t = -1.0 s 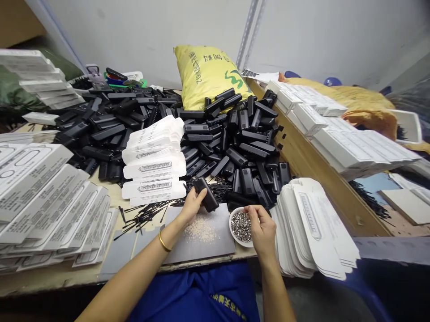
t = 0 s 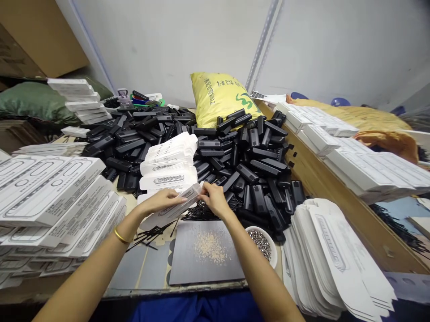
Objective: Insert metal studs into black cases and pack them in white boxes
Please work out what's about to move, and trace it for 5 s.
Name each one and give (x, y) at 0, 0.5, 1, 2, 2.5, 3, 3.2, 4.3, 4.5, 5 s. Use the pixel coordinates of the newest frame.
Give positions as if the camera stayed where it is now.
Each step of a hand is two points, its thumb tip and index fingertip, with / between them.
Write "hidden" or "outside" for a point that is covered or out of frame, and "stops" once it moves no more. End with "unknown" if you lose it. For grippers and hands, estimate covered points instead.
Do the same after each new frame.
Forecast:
black plastic case: hidden hidden (226, 201) (221, 201) (196, 211) hidden hidden hidden hidden hidden
white cardboard box: (172, 207) (207, 241) (211, 264) (196, 219) (194, 217) (193, 216) (199, 216) (207, 220) (206, 219) (199, 224)
left hand: (181, 197)/(179, 198) (212, 221)/(207, 203) (218, 234)/(202, 208) (200, 226)/(195, 206) (200, 226)/(195, 203) (197, 221)/(198, 199) (201, 225)/(205, 200) (214, 225)/(206, 200) (214, 223)/(205, 201) (203, 227)/(199, 206)
right hand: (200, 196)/(201, 197) (217, 209)/(217, 203) (221, 214)/(222, 217) (227, 203)/(221, 190) (223, 205)/(220, 205) (235, 203)/(231, 208) (222, 213)/(215, 216) (214, 212)/(209, 210) (214, 217)/(208, 209) (212, 222)/(209, 205)

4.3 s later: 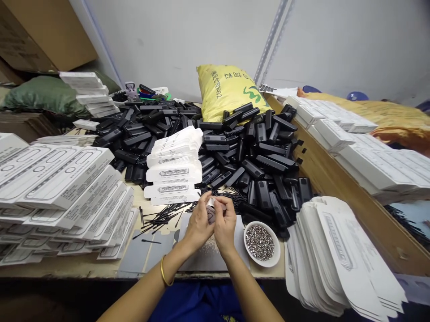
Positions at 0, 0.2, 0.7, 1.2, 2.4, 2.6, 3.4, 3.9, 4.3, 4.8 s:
black plastic case: hidden hidden hidden hidden (195, 195) (202, 209) (208, 213) stops
left hand: (217, 217)/(210, 193) (217, 215)/(209, 193) (207, 219)/(203, 198) (62, 141)/(26, 106) (201, 197)/(198, 190) (193, 200)/(198, 198) (199, 206)/(204, 203) (198, 206)/(203, 203) stops
right hand: (218, 205)/(213, 202) (217, 209)/(211, 201) (215, 214)/(213, 198) (266, 221)/(260, 218) (243, 222)/(243, 221) (228, 219)/(228, 216) (226, 221)/(226, 223) (232, 221)/(232, 221) (226, 222)/(226, 221) (226, 224)/(224, 227)

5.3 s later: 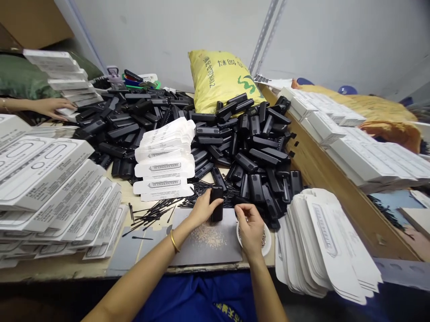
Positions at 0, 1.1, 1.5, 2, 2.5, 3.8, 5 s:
black plastic case: (216, 204) (212, 198) (212, 198) (212, 198) (212, 198) (191, 205) hidden
white cardboard box: (163, 187) (186, 220) (196, 243) (202, 257) (198, 271) (190, 207) (202, 211)
left hand: (221, 201)/(218, 196) (197, 209)/(203, 208) (206, 221)/(209, 213) (215, 228)/(200, 203) (205, 225)/(196, 205) (199, 215)/(191, 190) (210, 217)/(198, 193)
right hand: (238, 208)/(237, 209) (205, 193)/(210, 193) (218, 205)/(220, 203) (219, 209)/(217, 214) (215, 224)/(213, 222) (210, 199)/(212, 201) (205, 207)/(201, 205)

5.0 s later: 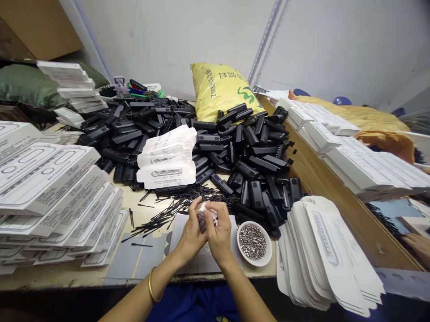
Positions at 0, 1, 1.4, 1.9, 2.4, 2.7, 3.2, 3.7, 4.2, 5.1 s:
black plastic case: (221, 185) (221, 185) (224, 186) (195, 206) (196, 216) (195, 215) (226, 213) (208, 189) stops
white cardboard box: (166, 174) (166, 174) (166, 174) (166, 174) (166, 174) (166, 174) (166, 174) (168, 174) (174, 175) (207, 258)
left hand: (213, 224)/(201, 199) (143, 184)/(143, 164) (224, 187)/(231, 186) (199, 207)/(197, 196) (195, 212)/(198, 204) (196, 212)/(198, 206) (224, 224)/(228, 212) (164, 184)/(165, 169) (174, 181)/(170, 169) (214, 219)/(204, 205)
right hand: (208, 214)/(204, 211) (251, 237)/(247, 234) (249, 232)/(246, 233) (227, 225)/(223, 220) (218, 225)/(214, 227) (217, 227)/(213, 229) (253, 221)/(252, 224) (182, 185)/(185, 184) (193, 178)/(195, 180) (218, 213)/(219, 211)

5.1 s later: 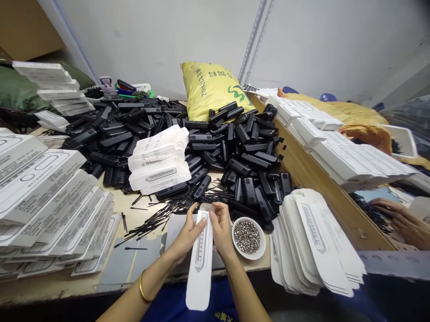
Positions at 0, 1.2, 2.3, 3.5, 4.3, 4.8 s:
black plastic case: (202, 188) (199, 187) (199, 210) hidden hidden hidden
white cardboard box: (200, 255) (178, 210) (197, 211) (192, 216) (175, 206) hidden
left hand: (207, 217)/(198, 204) (185, 216)/(176, 200) (203, 220)/(196, 195) (205, 222)/(194, 198) (184, 215)/(173, 193) (120, 173)/(113, 154)
right hand: (211, 211)/(212, 209) (204, 188)/(204, 184) (217, 197)/(215, 196) (201, 211)/(197, 209) (219, 213)/(216, 203) (241, 226)/(239, 226)

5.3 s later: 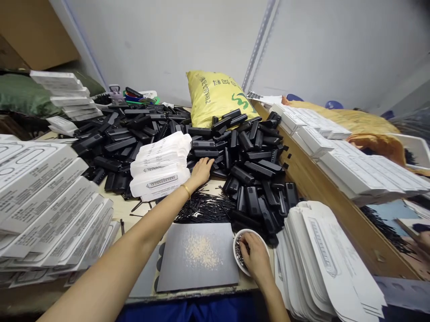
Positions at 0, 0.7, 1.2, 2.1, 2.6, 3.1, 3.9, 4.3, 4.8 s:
black plastic case: hidden (201, 194) (196, 222) (195, 221) (209, 223) (212, 212) stops
white cardboard box: (161, 182) (161, 182) (161, 182) (161, 182) (161, 182) (163, 184) (195, 267) (197, 268) (205, 265)
left hand: (208, 172)/(215, 163) (199, 199)/(199, 184) (182, 209)/(188, 208) (187, 213)/(185, 210) (218, 224)/(214, 210) (167, 196)/(163, 184) (208, 234)/(206, 217) (209, 238)/(195, 210) (207, 275)/(206, 235)
right hand: (243, 242)/(241, 246) (246, 243)/(244, 246) (219, 230)/(219, 228) (212, 239)/(212, 233) (227, 213)/(224, 214) (183, 188)/(184, 186) (208, 222)/(204, 226) (210, 213)/(210, 220) (222, 231)/(215, 235)

